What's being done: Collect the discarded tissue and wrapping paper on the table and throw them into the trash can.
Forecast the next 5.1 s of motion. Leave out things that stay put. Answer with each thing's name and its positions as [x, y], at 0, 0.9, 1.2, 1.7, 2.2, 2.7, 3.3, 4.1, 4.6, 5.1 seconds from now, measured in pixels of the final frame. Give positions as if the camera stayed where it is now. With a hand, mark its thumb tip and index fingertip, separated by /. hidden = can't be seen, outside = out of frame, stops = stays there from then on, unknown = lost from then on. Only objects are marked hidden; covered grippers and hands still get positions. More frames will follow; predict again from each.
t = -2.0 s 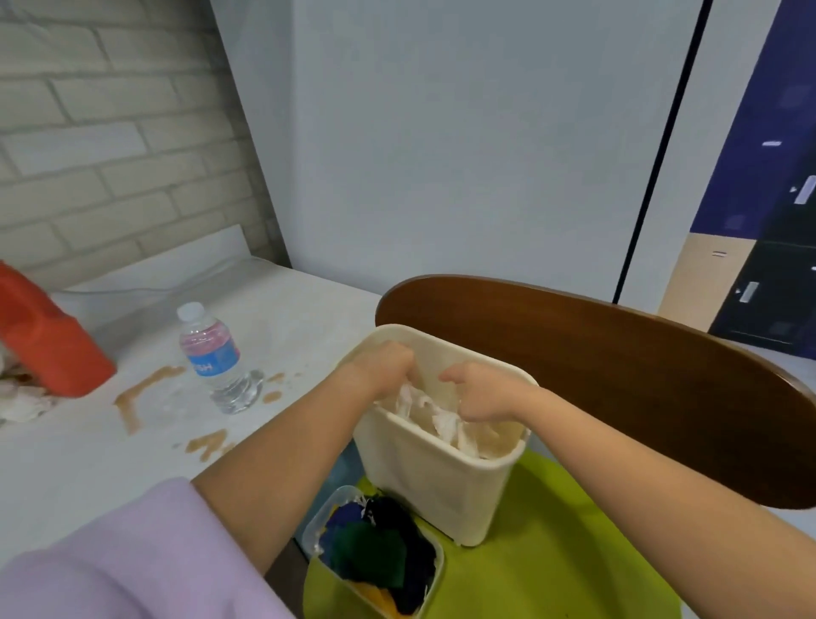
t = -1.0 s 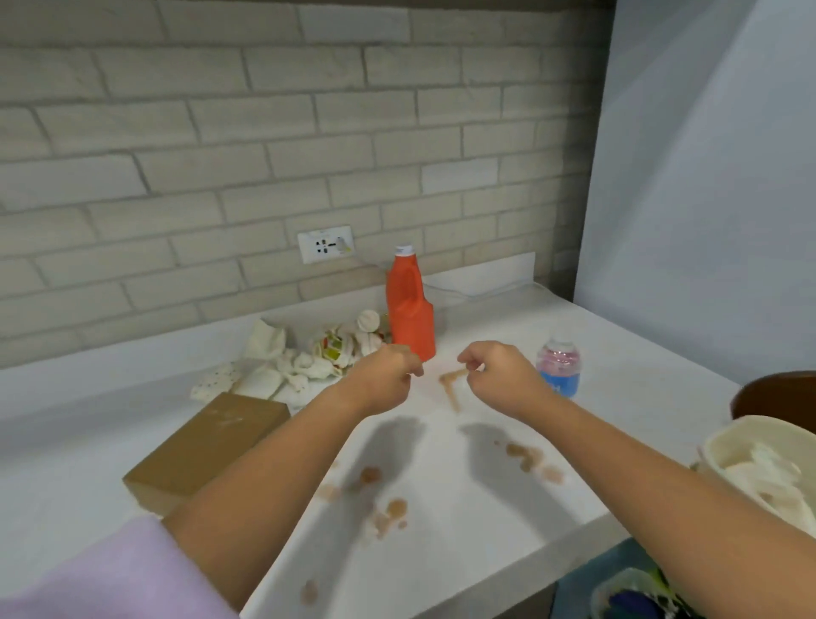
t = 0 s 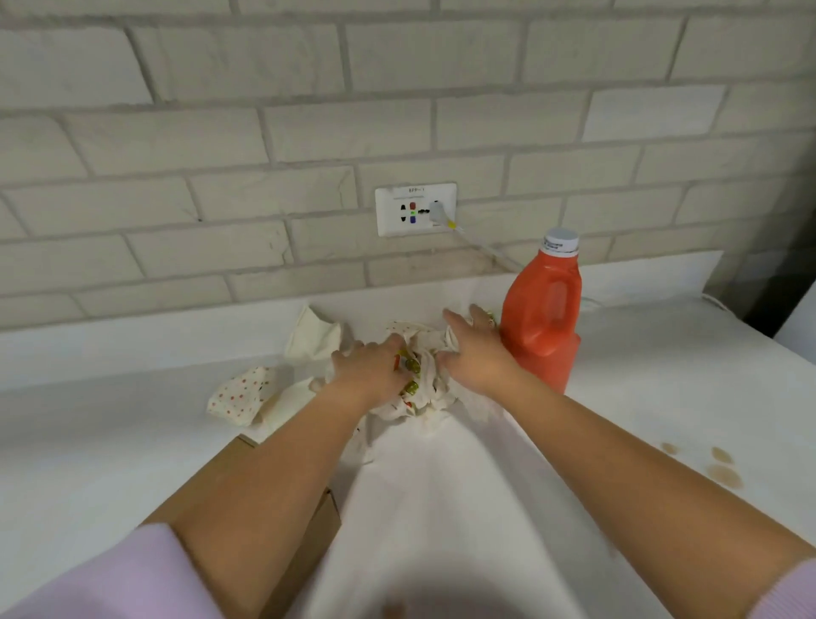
large colorful crumpled wrapper: [407, 368] [395, 385] [511, 482] hidden hidden hidden hidden hidden hidden hidden
small colorful crumpled wrapper: hidden [452, 375] [610, 483] hidden hidden hidden hidden hidden hidden hidden
long crumpled white tissue: [440, 420] [440, 420] [440, 420] [440, 420] [440, 420] [440, 420] [440, 420] [439, 376] [462, 394] [507, 420]
crumpled white tissue wad: [467, 387] [467, 387] [467, 387] [467, 387] [467, 387] [467, 387] [467, 387] [464, 414] [500, 423] [545, 446]
left hand: [406, 367]/[398, 346] [376, 356]/[382, 336] [481, 422]/[497, 395] unknown
right hand: [441, 348]/[446, 304] [446, 397]/[462, 368] [604, 527]/[627, 486] unknown

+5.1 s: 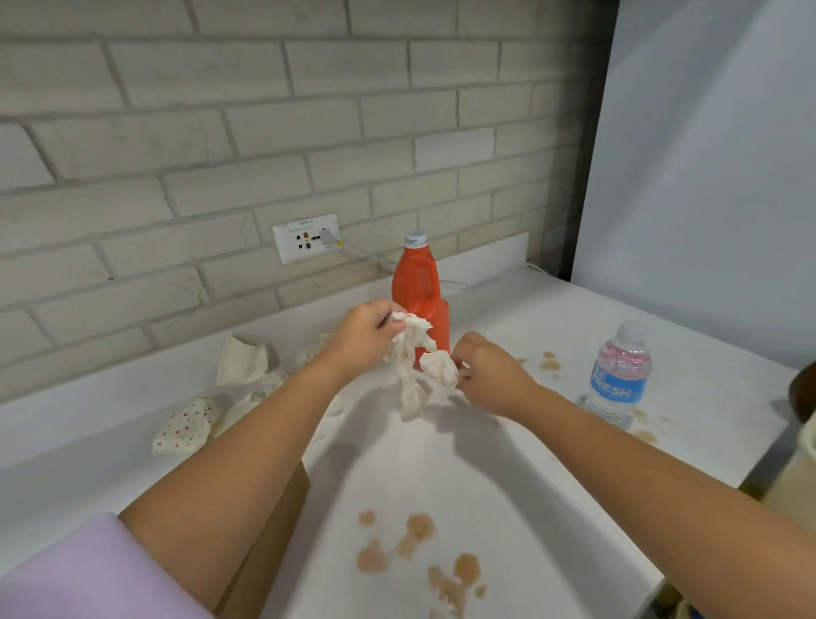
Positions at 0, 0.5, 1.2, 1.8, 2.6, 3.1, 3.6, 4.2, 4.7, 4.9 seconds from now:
long crumpled white tissue: [408, 351] [684, 308] outside outside hidden hidden hidden hidden hidden hidden
crumpled white tissue wad: [439, 369] [613, 391] outside outside hidden hidden hidden hidden hidden hidden
twisted white tissue: [291, 392] [291, 392] [291, 392] [291, 392] [291, 392] [323, 403] [333, 417] [350, 378] [484, 362] [614, 358]
crushed polka-dot paper cup: [333, 351] [333, 351] [333, 351] [333, 351] [333, 351] [333, 351] [334, 345] [361, 339] [520, 339] [691, 340]
left hand: [401, 320]/[407, 318] [647, 274]/[660, 279] outside outside [432, 424]/[435, 415] [305, 435]/[314, 382] [314, 413]/[324, 407] [328, 380]/[336, 374] [495, 368]/[490, 363] [641, 367]/[637, 373]
right hand: [457, 374]/[457, 371] [622, 411]/[626, 399] outside outside [502, 424]/[476, 401] [353, 378]/[346, 351] [343, 366]/[335, 343] [371, 355]/[367, 354] [540, 351]/[517, 341] [720, 349]/[685, 343]

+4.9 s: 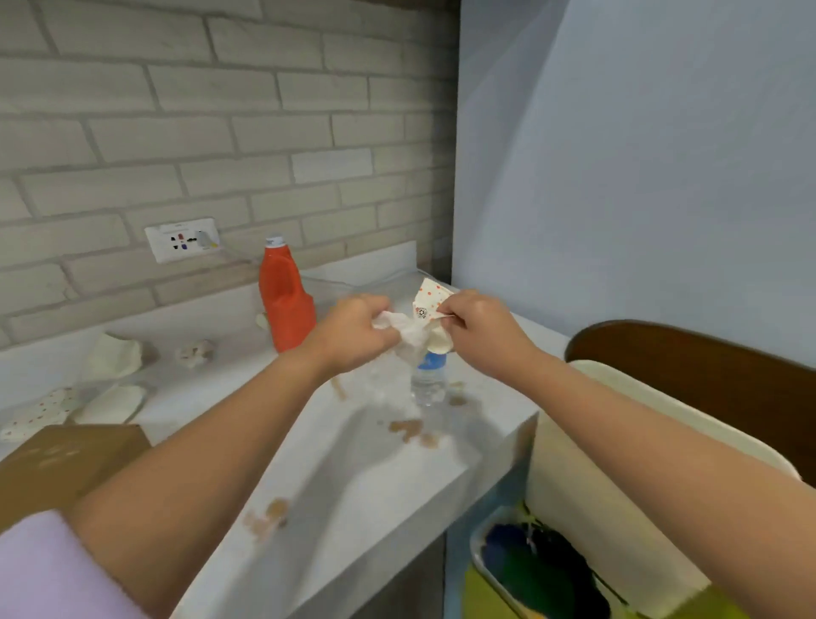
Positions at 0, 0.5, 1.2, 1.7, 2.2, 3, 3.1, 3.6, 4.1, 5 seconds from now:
twisted white tissue: [405, 332] [644, 392] hidden hidden hidden hidden hidden hidden hidden hidden
crushed polka-dot paper cup: [433, 310] [699, 483] [699, 483] [699, 483] [699, 483] [699, 483] [699, 483] [699, 483] [699, 483] hidden
flattened white paper cup: [111, 405] [111, 405] [111, 405] [111, 405] [132, 411] [141, 405] [146, 402] [227, 353] [532, 357] [687, 464]
small white tissue ball: [194, 354] [194, 354] [194, 354] [194, 354] [194, 354] [197, 371] [202, 378] [271, 344] [619, 385] [627, 429]
left hand: [398, 331]/[384, 333] [612, 375]/[623, 357] [490, 356]/[502, 347] [204, 360]/[218, 344] [123, 416]/[139, 377] [150, 398]/[155, 352] [152, 384]/[158, 348] [233, 333]/[243, 322] [544, 334]/[538, 321] [543, 358]/[528, 340]
right hand: [453, 316]/[439, 314] [702, 420]/[683, 408] [535, 363]/[522, 338] [266, 355]/[261, 319] [194, 364]/[192, 342] [197, 372]/[196, 369] [206, 375]/[203, 376] [281, 344]/[275, 341] [627, 372]/[620, 363] [578, 369]/[557, 344]

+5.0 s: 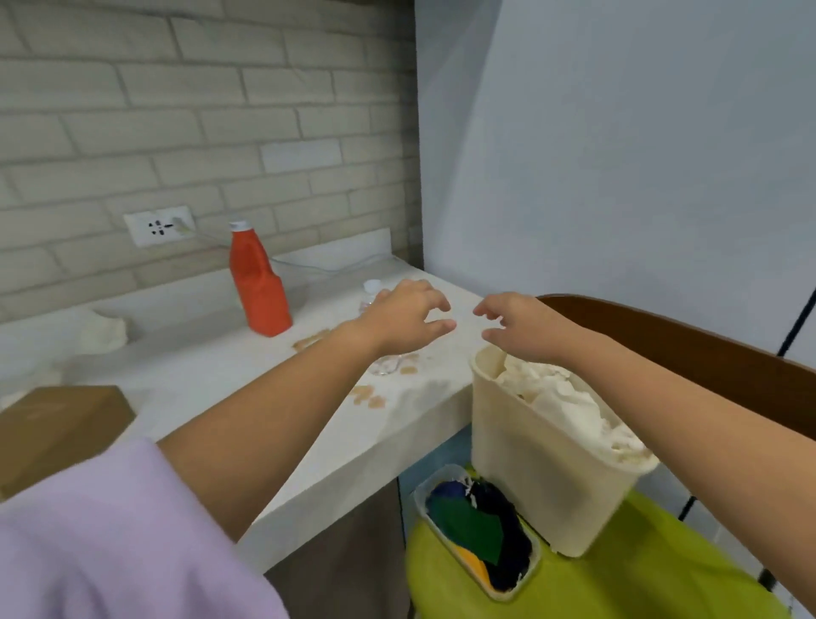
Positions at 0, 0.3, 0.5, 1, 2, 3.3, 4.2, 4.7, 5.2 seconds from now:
flattened polka-dot paper cup: [32, 382] [32, 382] [32, 382] [55, 376] [68, 371] [545, 354] [513, 372] stops
crushed white paper cup: [101, 333] [101, 333] [101, 333] [101, 333] [100, 340] [604, 369] [574, 408] stops
left hand: [453, 320]/[448, 307] [299, 326]/[295, 313] [183, 337]/[181, 321] [54, 375]/[41, 352] [31, 362]/[50, 350] [538, 327]/[553, 316] [503, 339]/[509, 325] [314, 314]/[317, 304] [226, 304]/[226, 299]
right hand: [482, 328]/[470, 309] [320, 326]/[313, 296] [224, 335]/[219, 306] [125, 338]/[125, 316] [105, 329]/[109, 333] [611, 358]/[619, 359] [557, 367]/[543, 348] [336, 330]/[329, 313] [248, 320]/[244, 309]

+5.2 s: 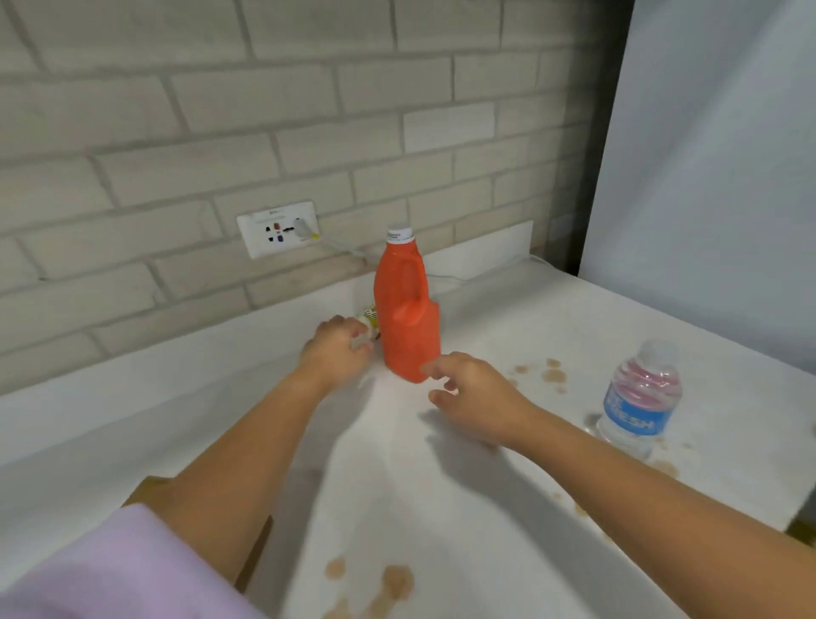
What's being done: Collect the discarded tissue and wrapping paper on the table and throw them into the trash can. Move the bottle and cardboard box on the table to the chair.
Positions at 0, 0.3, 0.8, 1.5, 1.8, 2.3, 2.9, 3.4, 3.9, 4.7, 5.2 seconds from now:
orange plastic bottle: [407, 309] [407, 309] [407, 309] [407, 309] [407, 309] [407, 309] [407, 309] [407, 309] [407, 302] [554, 309] outside
clear water bottle with blue label: [639, 402] [639, 402] [639, 402] [639, 402] [639, 402] [639, 402] [639, 402] [639, 402] [636, 407] [736, 431] outside
crushed colorful paper cup: [366, 325] [372, 318] [366, 340] [709, 541] outside outside hidden hidden outside stops
left hand: [371, 344]/[365, 333] [379, 342]/[376, 316] [362, 353]/[353, 340] [738, 591]/[680, 534] outside outside outside [689, 469]/[644, 387] [464, 314]/[410, 279] [571, 214]/[583, 257] outside
right hand: [432, 389]/[417, 364] [439, 385]/[424, 367] [459, 388]/[443, 366] [693, 570]/[664, 462] outside outside outside [780, 474]/[752, 404] [611, 411]/[631, 373] [707, 424]/[761, 382] outside

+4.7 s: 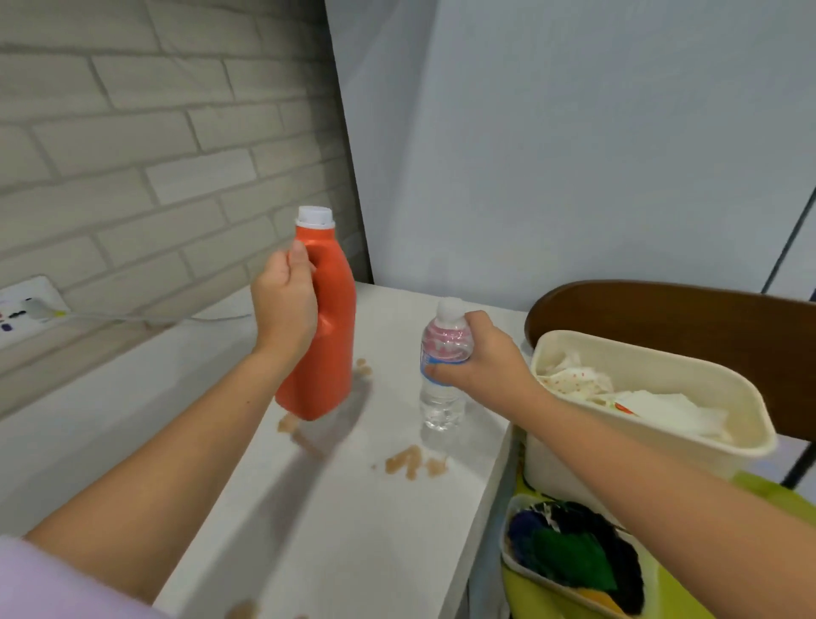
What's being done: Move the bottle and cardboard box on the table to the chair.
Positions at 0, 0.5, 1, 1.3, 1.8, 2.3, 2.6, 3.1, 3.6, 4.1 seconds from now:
orange plastic bottle: [319, 319] [622, 365] outside [801, 519] [765, 499] [750, 496] stops
clear water bottle with blue label: [445, 365] [753, 410] outside outside [815, 524] stops
left hand: [294, 244]/[312, 275] [643, 246]/[651, 298] outside [802, 455]/outside [770, 467]/[797, 484] [788, 529]/[756, 488] [787, 544]/[754, 500] outside/[541, 615] outside outside
right hand: [425, 366]/[447, 328] [738, 409]/[762, 355] outside outside [807, 533]/[810, 487] outside outside [589, 611]/[562, 543] outside outside

